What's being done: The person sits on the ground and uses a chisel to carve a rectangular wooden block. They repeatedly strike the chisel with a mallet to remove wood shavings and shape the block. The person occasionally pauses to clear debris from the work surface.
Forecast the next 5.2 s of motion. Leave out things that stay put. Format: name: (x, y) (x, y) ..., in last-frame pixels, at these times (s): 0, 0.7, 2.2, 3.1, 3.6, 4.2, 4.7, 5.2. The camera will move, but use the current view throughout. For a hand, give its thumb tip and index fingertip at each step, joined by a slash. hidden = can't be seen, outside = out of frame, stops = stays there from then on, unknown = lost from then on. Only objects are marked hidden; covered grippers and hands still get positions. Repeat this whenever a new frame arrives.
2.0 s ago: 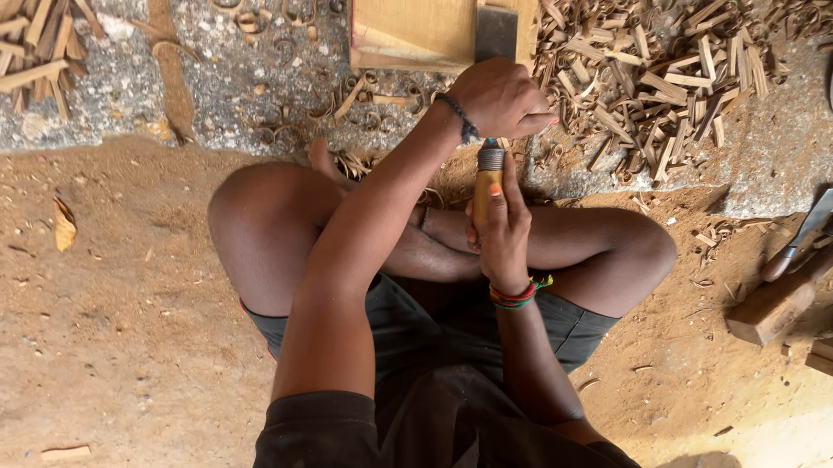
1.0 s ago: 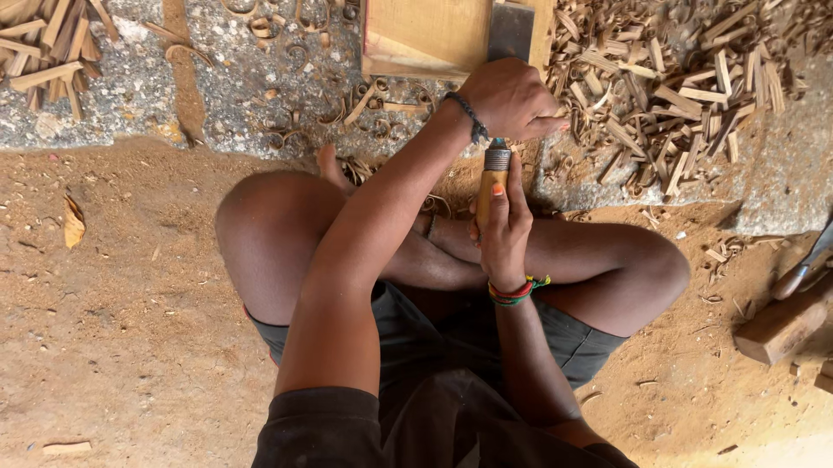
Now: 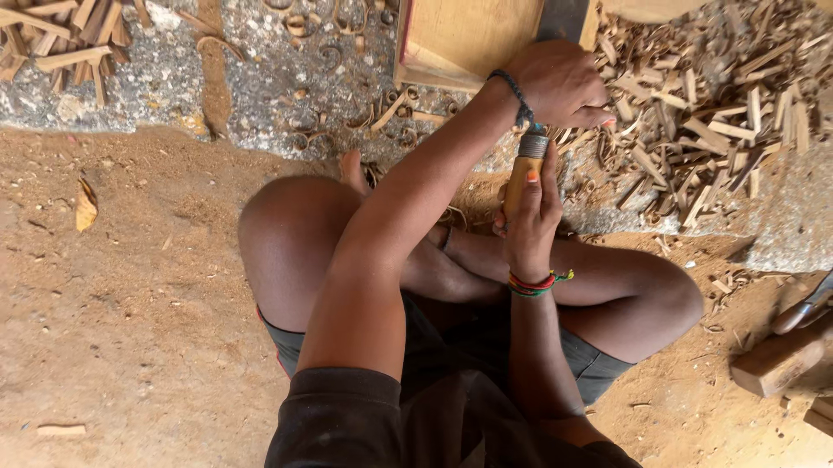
wide chisel with wooden handle: (540, 110) (562, 126) (559, 166) (533, 163) (535, 162) (523, 149) (525, 126) (543, 103)
left hand: (608, 120)/(564, 110) (598, 144)/(578, 122) (554, 66)/outside (588, 180)/(553, 170) (591, 174)/(550, 164) (579, 160)/(542, 153) (583, 139)/(541, 130) (607, 118)/(564, 104)
right hand: (537, 174)/(553, 140) (576, 177)/(568, 143) (560, 231)/(567, 196) (551, 227)/(549, 192) (552, 226)/(553, 190) (535, 213)/(539, 180) (533, 189)/(541, 157) (543, 169)/(553, 132)

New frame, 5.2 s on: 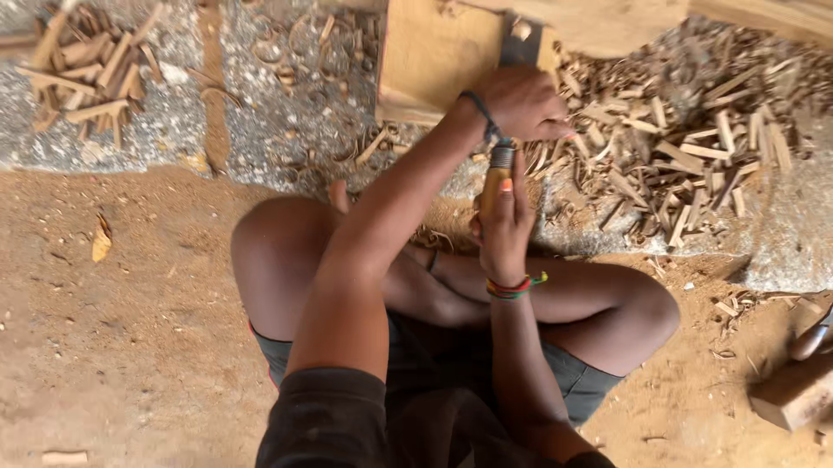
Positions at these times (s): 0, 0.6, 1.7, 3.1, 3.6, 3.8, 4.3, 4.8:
wide chisel with wooden handle: (508, 127) (577, 174) (521, 190) (500, 177) (502, 146) (514, 135) (547, 163) (514, 199)
left hand: (569, 138)/(531, 129) (488, 104)/(485, 73) (500, 87)/(483, 37) (557, 162)/(518, 160) (567, 136)/(525, 127) (571, 130)/(536, 122) (601, 181)/(564, 167) (569, 204)/(534, 198)
right hand: (508, 183)/(518, 151) (570, 232)/(578, 200) (525, 245)/(535, 213) (500, 231)/(510, 201) (497, 198)/(512, 168) (508, 188)/(520, 158) (552, 222)/(555, 188) (530, 253)/(531, 220)

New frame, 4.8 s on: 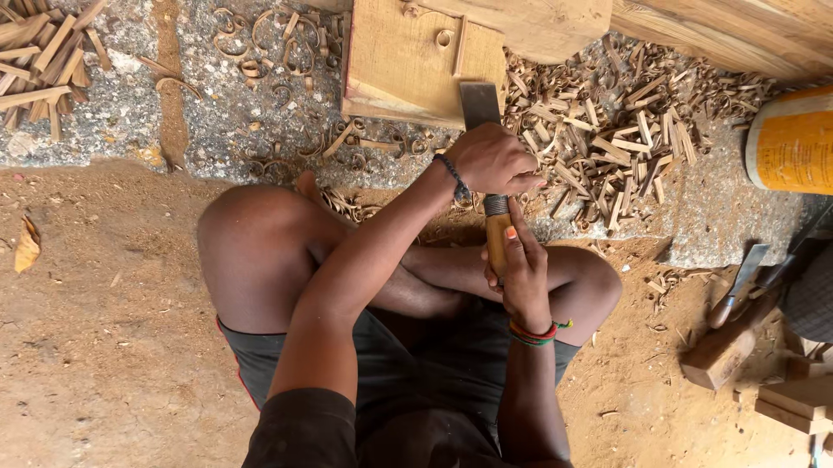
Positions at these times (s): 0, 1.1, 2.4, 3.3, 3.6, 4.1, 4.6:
wide chisel with wooden handle: (492, 179) (479, 158) (475, 114) (522, 174) (516, 169) (491, 170) (483, 168)
left hand: (543, 183)/(510, 180) (532, 159)/(498, 157) (526, 130)/(495, 118) (453, 87)/(448, 57) (457, 77)/(444, 53) (544, 169)/(537, 138) (533, 162)/(502, 160)
right hand: (512, 228)/(510, 199) (488, 207)/(494, 181) (490, 163)/(491, 135) (524, 227)/(532, 198) (520, 221)/(527, 194) (510, 220)/(509, 191) (504, 216)/(501, 188)

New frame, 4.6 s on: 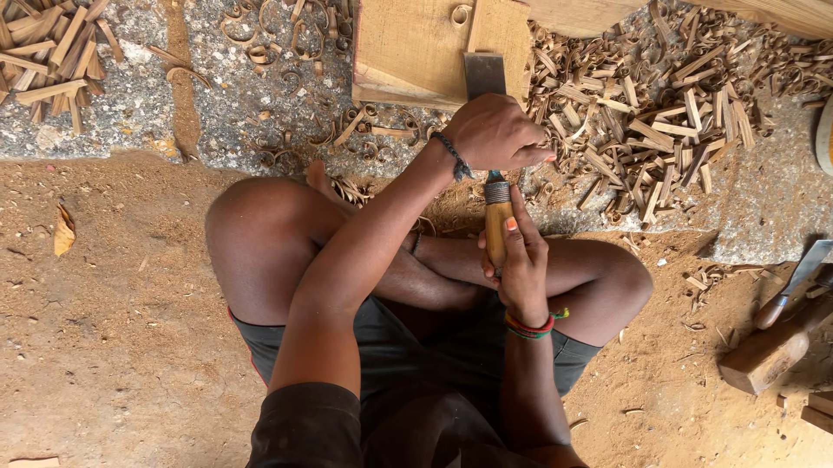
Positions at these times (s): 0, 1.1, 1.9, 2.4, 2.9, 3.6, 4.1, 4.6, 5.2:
wide chisel with wooden handle: (495, 162) (483, 135) (488, 118) (563, 178) (531, 185) (508, 177) (497, 174) (493, 170) (493, 146)
thin wooden stick: (471, 26) (471, 26) (471, 26) (471, 26) (480, 21) (489, 25) stops
left hand: (551, 157)/(519, 153) (539, 125)/(499, 125) (539, 126)/(524, 106) (467, 84)/(461, 34) (477, 68)/(464, 33) (546, 117)/(548, 56) (554, 158)/(512, 158) (548, 148)/(522, 145) (549, 133)/(519, 128)
right hand: (512, 218)/(513, 186) (493, 190)/(499, 161) (499, 176)/(505, 144) (540, 233)/(567, 200) (517, 241)/(539, 209) (520, 238)/(525, 204) (512, 229)/(515, 195) (496, 226)/(504, 192) (493, 206)/(504, 174)

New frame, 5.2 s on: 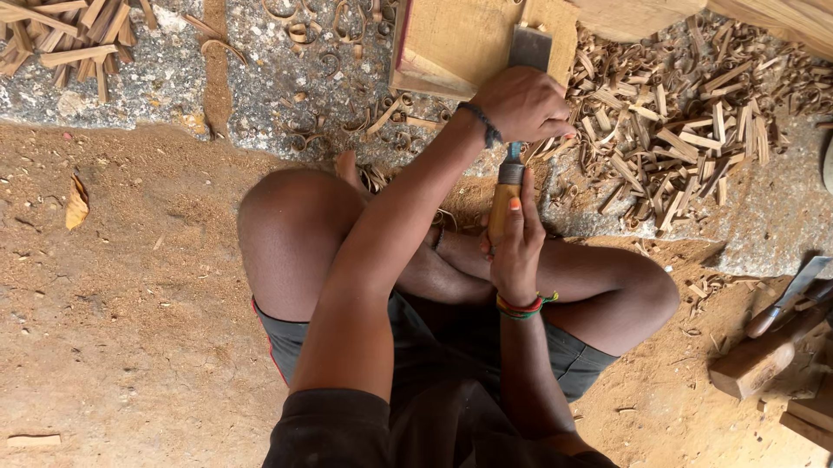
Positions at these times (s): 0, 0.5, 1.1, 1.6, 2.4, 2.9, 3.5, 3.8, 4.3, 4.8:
wide chisel with wooden handle: (517, 140) (531, 117) (548, 144) (570, 208) (539, 185) (524, 177) (514, 165) (513, 153) (522, 147) (642, 181)
left hand: (571, 131)/(540, 125) (585, 114)/(549, 103) (569, 127)/(569, 109) (514, 82)/(512, 40) (574, 124)/(577, 63) (582, 168)/(541, 162) (573, 152)/(539, 145) (568, 139)/(528, 132) (577, 138)/(557, 129) (570, 131)/(571, 107)
right hand: (519, 201)/(528, 169) (530, 172)/(541, 140) (549, 211)/(554, 174) (564, 265)/(567, 230) (548, 250)/(545, 215) (539, 238)/(535, 208) (528, 225)/(527, 192) (525, 209)/(523, 178) (526, 197)/(510, 177) (608, 232)/(596, 214)

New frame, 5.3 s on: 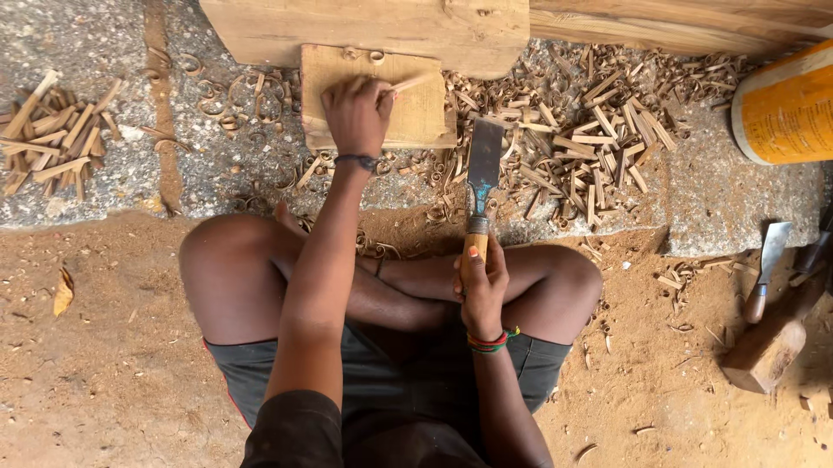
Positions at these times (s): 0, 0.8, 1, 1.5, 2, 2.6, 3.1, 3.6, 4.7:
wide chisel with wooden handle: (480, 202) (454, 203) (442, 217) (426, 190) (369, 159) (389, 163) (393, 159) (439, 167) (451, 182)
thin wooden stick: (410, 83) (223, 113) (109, 165) hidden hidden hidden hidden hidden hidden
thin wooden stick: hidden hidden hidden hidden hidden (595, 141) (570, 124) (385, 106) (397, 64)
left hand: (396, 95)/(383, 92) (189, 150)/(188, 143) (102, 188)/(91, 185) (154, 208)/(126, 198) (389, 180)/(377, 167) (571, 151)/(574, 138) (560, 135)/(554, 121) (392, 113)/(378, 112) (432, 113)/(417, 79)
right hand: (475, 248)/(482, 227) (440, 254)/(456, 234) (435, 261)/(438, 256) (422, 237)/(426, 237) (383, 220)/(395, 197) (389, 241)/(394, 223) (394, 231)/(403, 207) (432, 216)/(439, 207) (454, 225)/(468, 200)

